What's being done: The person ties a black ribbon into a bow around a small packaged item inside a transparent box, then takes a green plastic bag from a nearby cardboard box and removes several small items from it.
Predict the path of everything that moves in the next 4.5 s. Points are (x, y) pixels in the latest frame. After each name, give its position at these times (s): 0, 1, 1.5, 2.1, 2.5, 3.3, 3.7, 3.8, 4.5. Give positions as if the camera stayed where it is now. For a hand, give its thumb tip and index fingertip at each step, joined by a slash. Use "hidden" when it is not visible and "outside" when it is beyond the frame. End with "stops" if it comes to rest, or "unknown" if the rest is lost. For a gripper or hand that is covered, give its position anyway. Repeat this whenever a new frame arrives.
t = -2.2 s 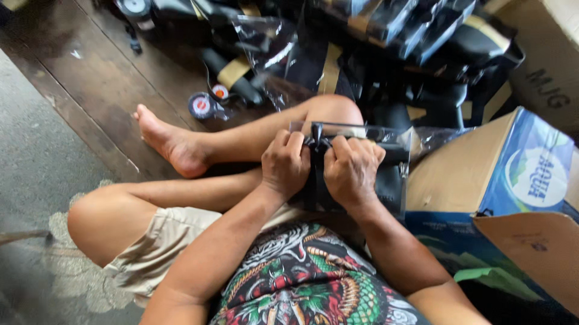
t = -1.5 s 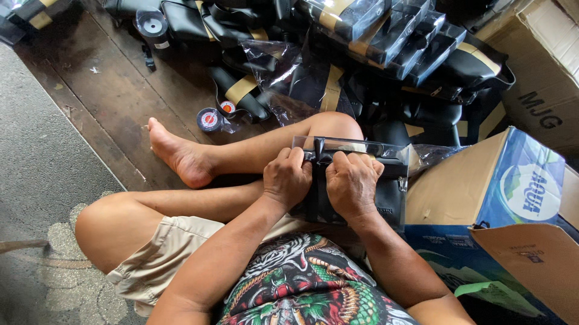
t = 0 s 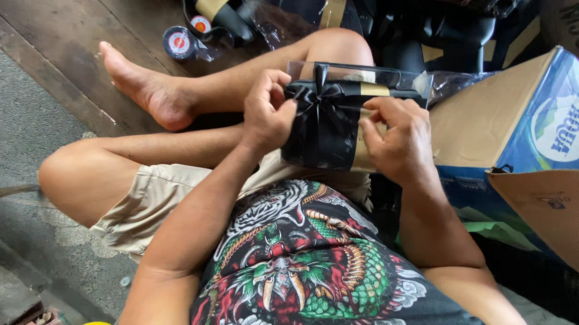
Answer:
clear gift box with black pouch, gold band and black ribbon: (353, 117) (356, 118) (362, 102) (90, 26) outside outside stops
clear gift box with black pouch, gold band and black ribbon: outside outside outside outside outside outside outside outside (348, 39)
left hand: (292, 101)/(287, 81) (299, 108)/(281, 71) (291, 131)/(278, 77) (56, 81)/(11, 53) outside (5, 7)/outside (190, 91)/(186, 79) (205, 98)/(200, 87) (292, 67)/(263, 18)
right hand: (362, 123)/(363, 108) (427, 114)/(451, 100) (426, 113)/(432, 95) (316, 60)/(332, 37) (317, 51)/(330, 40) outside outside outside (427, 90)/(422, 68)

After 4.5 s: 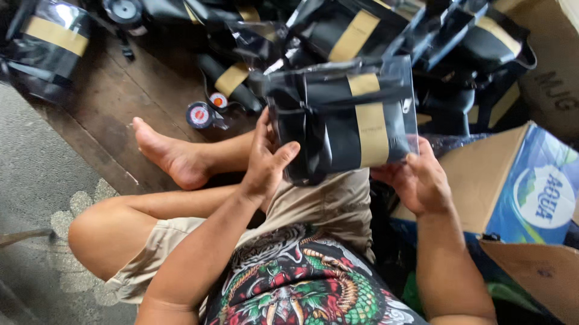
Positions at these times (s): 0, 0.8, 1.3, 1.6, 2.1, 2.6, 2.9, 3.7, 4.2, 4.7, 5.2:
clear gift box with black pouch, gold band and black ribbon: (342, 119) (358, 180) (356, 175) stops
left hand: (297, 143)/(273, 105) (306, 164)/(299, 132) (315, 160)/(310, 151) (301, 153)/(300, 164) (307, 158)/(291, 167) (308, 159)/(294, 167) (305, 161)/(300, 166) (304, 156)/(306, 162) (306, 154)/(307, 158) (318, 160)/(318, 165) (332, 151)/(329, 159)
right hand: (411, 159)/(406, 140) (357, 183)/(354, 183) (350, 176)/(350, 178) (357, 174)/(351, 171) (356, 171)/(352, 175) (348, 190)/(343, 166) (346, 173)/(339, 163) (354, 158)/(344, 152) (355, 155)/(343, 157) (333, 183)/(331, 178) (348, 174)/(346, 174)

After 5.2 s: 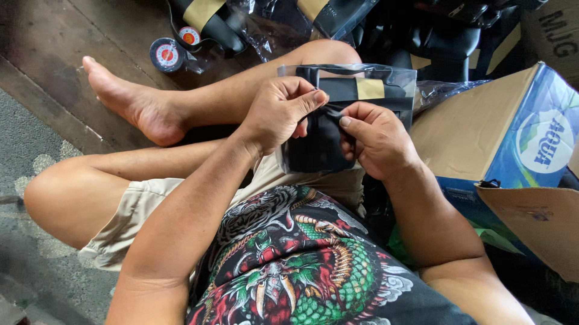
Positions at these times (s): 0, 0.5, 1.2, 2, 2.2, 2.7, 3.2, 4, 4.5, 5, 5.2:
clear gift box with black pouch, gold band and black ribbon: (346, 119) (349, 122) (356, 125) (352, 122) (351, 123) (349, 124) (349, 125) (346, 126) (352, 123) stops
left hand: (323, 93)/(319, 103) (326, 109)/(329, 108) (333, 103)/(331, 106) (331, 103)/(330, 107) (331, 105)/(331, 109) (322, 104)/(328, 109) (325, 110)/(331, 111) (322, 108)/(317, 102) (320, 98)/(322, 91) (327, 103)/(330, 91) (327, 106)/(329, 95)
right hand: (340, 122)/(338, 122) (339, 112)/(338, 112) (349, 104)/(349, 102) (343, 105)/(342, 103) (344, 105)/(343, 104) (342, 102)/(341, 103) (338, 99)/(338, 97) (336, 100)/(331, 102) (338, 104)/(334, 106) (340, 115)/(339, 110) (342, 112)/(341, 107)

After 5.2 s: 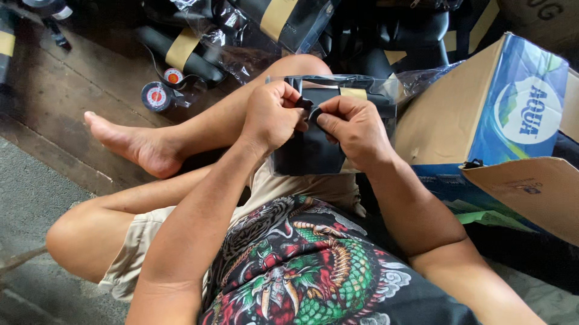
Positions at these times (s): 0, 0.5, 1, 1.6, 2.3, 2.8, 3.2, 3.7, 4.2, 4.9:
right hand: (318, 116)/(316, 112) (312, 114)/(302, 104) (321, 111)/(313, 99) (314, 97)/(309, 103) (318, 106)/(313, 106) (320, 102)/(315, 106) (313, 102)/(308, 106) (311, 103)/(308, 104) (308, 116)/(308, 108) (301, 115)/(296, 124)

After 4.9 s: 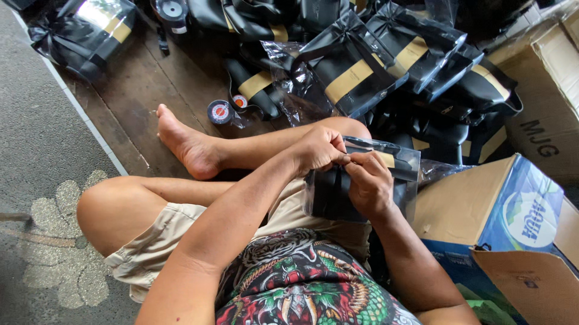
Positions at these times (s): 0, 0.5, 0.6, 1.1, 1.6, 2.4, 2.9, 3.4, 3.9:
left hand: (352, 161)/(345, 155) (347, 165)/(343, 164) (349, 160)/(343, 163) (351, 165)/(348, 169) (355, 169)/(348, 173) (346, 161)/(346, 158) (329, 157)/(343, 158) (334, 164)/(332, 150) (326, 170)/(335, 172)
right hand: (350, 161)/(343, 167) (350, 160)/(351, 154) (348, 160)/(350, 155) (354, 158)/(345, 151) (355, 165)/(353, 165) (355, 161)/(355, 165) (361, 166)/(361, 169) (356, 168)/(371, 159) (355, 177)/(351, 171)

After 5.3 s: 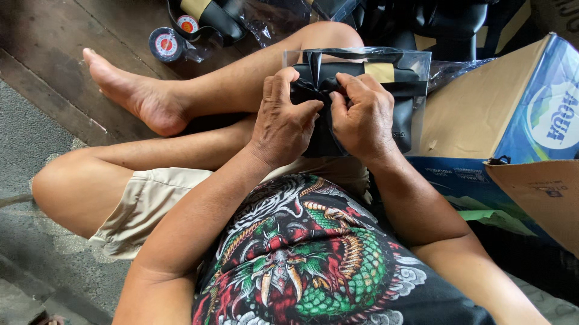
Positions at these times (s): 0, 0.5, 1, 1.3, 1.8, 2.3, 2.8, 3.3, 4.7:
left hand: (316, 111)/(318, 104) (316, 111)/(319, 105) (316, 85)/(304, 77) (312, 84)/(311, 83) (305, 79)/(303, 81) (300, 82)/(299, 77) (301, 86)/(298, 86) (302, 90)/(299, 89) (290, 90)/(284, 97)
right hand: (335, 91)/(336, 74) (337, 91)/(330, 75) (341, 86)/(333, 75) (340, 85)/(333, 75) (338, 85)/(334, 76) (336, 84)/(339, 80) (332, 85)/(335, 87) (328, 84)/(335, 91) (338, 90)/(341, 102)

